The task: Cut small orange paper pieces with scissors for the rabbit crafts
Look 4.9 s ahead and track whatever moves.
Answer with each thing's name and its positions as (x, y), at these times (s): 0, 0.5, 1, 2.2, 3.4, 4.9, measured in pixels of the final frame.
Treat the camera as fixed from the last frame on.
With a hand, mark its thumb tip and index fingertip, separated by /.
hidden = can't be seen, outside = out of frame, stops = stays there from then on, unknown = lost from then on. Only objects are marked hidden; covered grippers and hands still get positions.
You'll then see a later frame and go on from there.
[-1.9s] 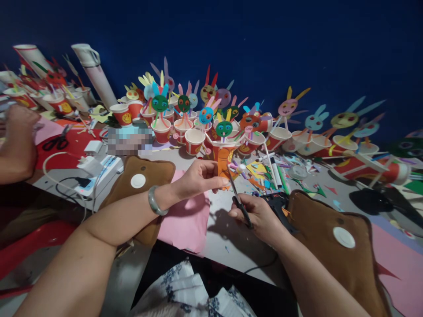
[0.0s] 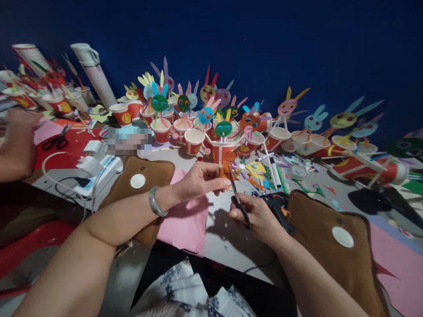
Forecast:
orange paper strip: (229, 163) (235, 161) (240, 165) (243, 171) (243, 175) (241, 183)
left hand: (235, 183)/(225, 186) (232, 181)/(218, 185) (229, 180)/(219, 183) (232, 183)/(221, 185) (229, 171)/(221, 182) (233, 184)/(219, 186)

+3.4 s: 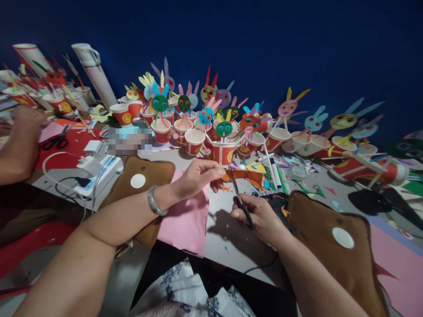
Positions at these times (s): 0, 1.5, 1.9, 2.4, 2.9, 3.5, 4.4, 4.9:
orange paper strip: (244, 175) (242, 183) (241, 184) (240, 188) stops
left hand: (229, 172)/(222, 182) (234, 184)/(219, 186) (231, 182)/(219, 185) (230, 180)/(220, 183) (230, 183)/(218, 185) stops

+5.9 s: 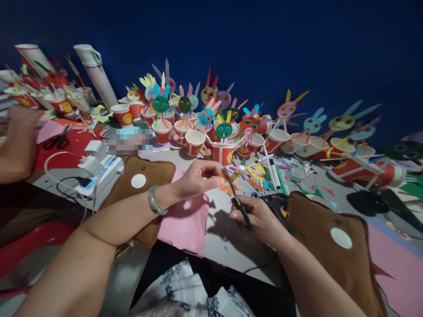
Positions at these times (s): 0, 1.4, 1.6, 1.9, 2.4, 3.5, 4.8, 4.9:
black-handled scissors: (237, 199) (282, 184) (279, 185) (276, 186) (265, 189) (241, 197) (270, 198) (269, 198)
small orange paper piece: (223, 179) (222, 185) (223, 188) (226, 182) (235, 192) (232, 181) (236, 195) (236, 194)
left hand: (224, 180)/(214, 182) (225, 188)/(219, 190) (225, 191)/(219, 194) (230, 185)/(221, 187) (238, 193)/(229, 200) (234, 180)/(225, 184) (236, 198)/(233, 195) (236, 198)/(232, 196)
right hand: (227, 211)/(238, 217) (256, 186)/(257, 201) unknown

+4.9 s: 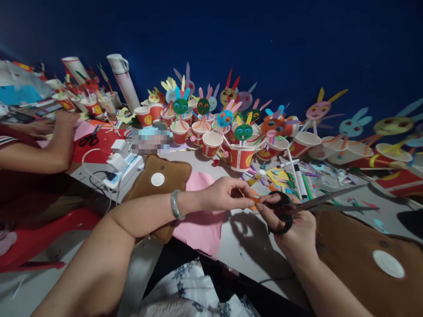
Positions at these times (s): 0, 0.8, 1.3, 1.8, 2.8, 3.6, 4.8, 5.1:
black-handled scissors: (295, 208) (293, 207) (261, 203) (253, 205) stops
small orange paper piece: (256, 200) (255, 201) (251, 183) (250, 185) (250, 185) (250, 188) stops
left hand: (256, 204)/(252, 202) (255, 206)/(251, 202) (254, 184)/(247, 187) (253, 185)/(246, 187) (255, 185)/(246, 189) (255, 187)/(248, 190) stops
right hand: (254, 205)/(266, 201) (253, 204)/(264, 202) (246, 212)/(246, 211) (239, 212)/(241, 215) (241, 211)/(242, 215) (242, 212)/(240, 216) (244, 213)/(245, 220) (244, 214)/(246, 221)

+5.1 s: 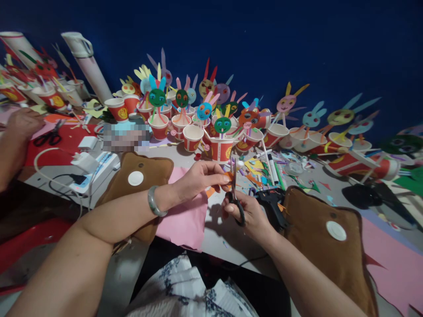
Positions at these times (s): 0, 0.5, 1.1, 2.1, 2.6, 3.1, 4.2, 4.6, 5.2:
left hand: (233, 179)/(226, 182) (230, 177)/(223, 180) (229, 178)/(225, 181) (228, 178)/(223, 179) (227, 174)/(222, 179) (229, 181)/(224, 181) (227, 181)/(222, 182) (227, 180)/(222, 180) (228, 171)/(224, 179)

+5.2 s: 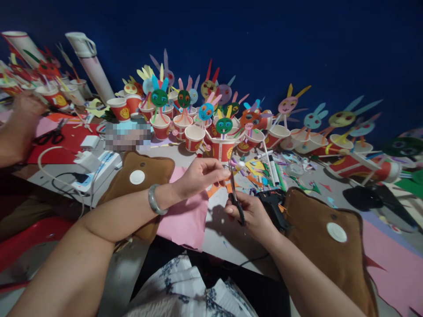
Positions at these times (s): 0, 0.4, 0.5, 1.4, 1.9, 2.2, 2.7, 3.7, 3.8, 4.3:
small orange paper piece: (229, 174) (228, 176) (228, 177) (227, 177) (227, 176) (228, 174) (227, 175) (227, 175) (227, 175) (226, 166)
left hand: (230, 171)/(225, 179) (230, 180)/(224, 182) (229, 181)/(223, 182) (228, 181)/(221, 183) (227, 179)/(221, 181) (226, 173)/(222, 179) (229, 178)/(224, 181) (228, 178)/(223, 181) (228, 178)/(223, 181) (225, 164)/(224, 176)

